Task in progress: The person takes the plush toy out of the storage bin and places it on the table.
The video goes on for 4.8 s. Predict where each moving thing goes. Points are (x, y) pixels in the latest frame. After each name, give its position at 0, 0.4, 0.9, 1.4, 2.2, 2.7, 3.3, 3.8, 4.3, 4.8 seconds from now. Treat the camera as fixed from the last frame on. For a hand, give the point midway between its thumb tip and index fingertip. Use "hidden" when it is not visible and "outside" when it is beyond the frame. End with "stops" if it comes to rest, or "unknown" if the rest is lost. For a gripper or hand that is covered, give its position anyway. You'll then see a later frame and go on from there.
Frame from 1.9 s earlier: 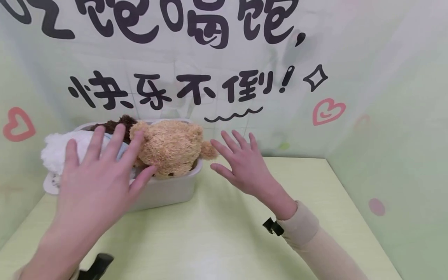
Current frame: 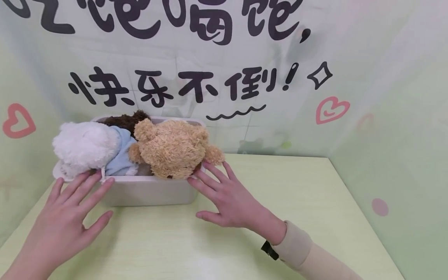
tan teddy bear: (173, 151) (173, 151) (173, 151) (168, 150) (181, 150) (182, 148) (184, 143) (195, 128) (212, 117) (232, 108)
white plastic storage bin: (132, 182) (132, 182) (132, 182) (134, 180) (152, 179) stops
left hand: (107, 196) (110, 198) (112, 198) (119, 197) (137, 196) stops
right hand: (187, 196) (192, 197) (184, 168) (167, 160) (174, 160) (176, 157) (181, 149) (199, 124) (225, 111) (250, 101)

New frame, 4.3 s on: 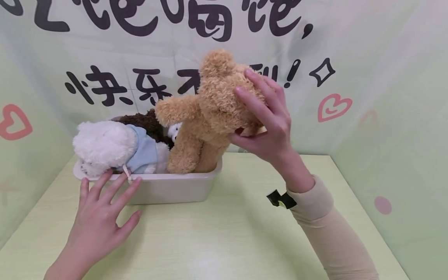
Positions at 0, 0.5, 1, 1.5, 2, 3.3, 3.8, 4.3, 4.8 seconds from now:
tan teddy bear: (211, 117) (233, 106) (267, 112) (264, 138) (254, 151) (249, 168) (248, 169) (255, 164) (255, 164)
right hand: (225, 110) (251, 100) (278, 98) (265, 124) (253, 135) (239, 146) (239, 147) (238, 145) (229, 141)

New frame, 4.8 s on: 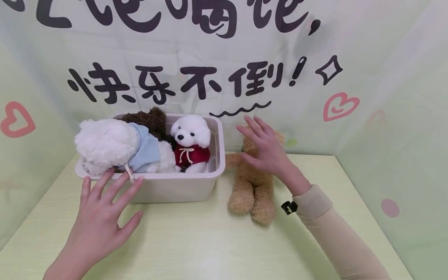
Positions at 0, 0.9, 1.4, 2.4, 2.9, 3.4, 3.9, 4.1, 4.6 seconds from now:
white teddy bear in blue hoodie: (124, 147) (124, 147) (124, 147) (106, 147) (108, 146) (111, 143) (120, 140) (124, 139) (147, 129)
right hand: (232, 140) (161, 140) (122, 151) (96, 145) (99, 144) (107, 141) (117, 133) (124, 132) (148, 117)

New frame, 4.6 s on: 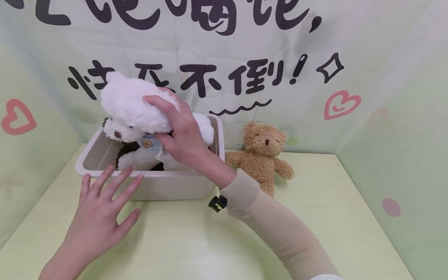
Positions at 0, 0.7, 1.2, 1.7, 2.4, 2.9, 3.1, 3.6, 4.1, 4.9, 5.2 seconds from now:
white teddy bear in blue hoodie: (143, 126) (175, 111) (210, 98) (229, 93) (276, 104) (300, 116) (309, 122) (328, 139) (332, 160) (320, 173) (319, 174)
right hand: (147, 115) (181, 91) (226, 73) (255, 68) (307, 75) (326, 91) (337, 98) (357, 116) (349, 131) (325, 145) (323, 145)

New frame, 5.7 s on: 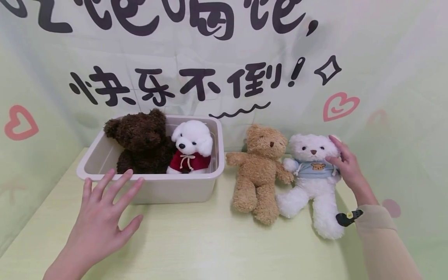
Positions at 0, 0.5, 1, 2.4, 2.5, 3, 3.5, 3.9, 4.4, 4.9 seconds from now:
white teddy bear in blue hoodie: (314, 177) (296, 163) stops
right hand: (321, 145) (325, 143) (330, 143) (222, 126) (211, 127) (181, 139) (173, 141) (172, 142) (173, 144) (174, 146)

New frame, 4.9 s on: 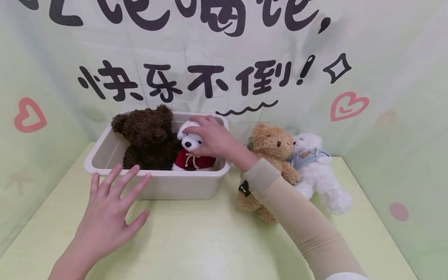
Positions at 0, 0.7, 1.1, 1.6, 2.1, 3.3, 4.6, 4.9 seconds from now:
white plush dog in red shirt: (194, 148) (196, 141) (206, 132) (218, 122) (249, 122) (277, 173) (279, 220) (275, 232)
right hand: (181, 143) (186, 138) (200, 126) (216, 113) (249, 115) (277, 179) (282, 245) (276, 257)

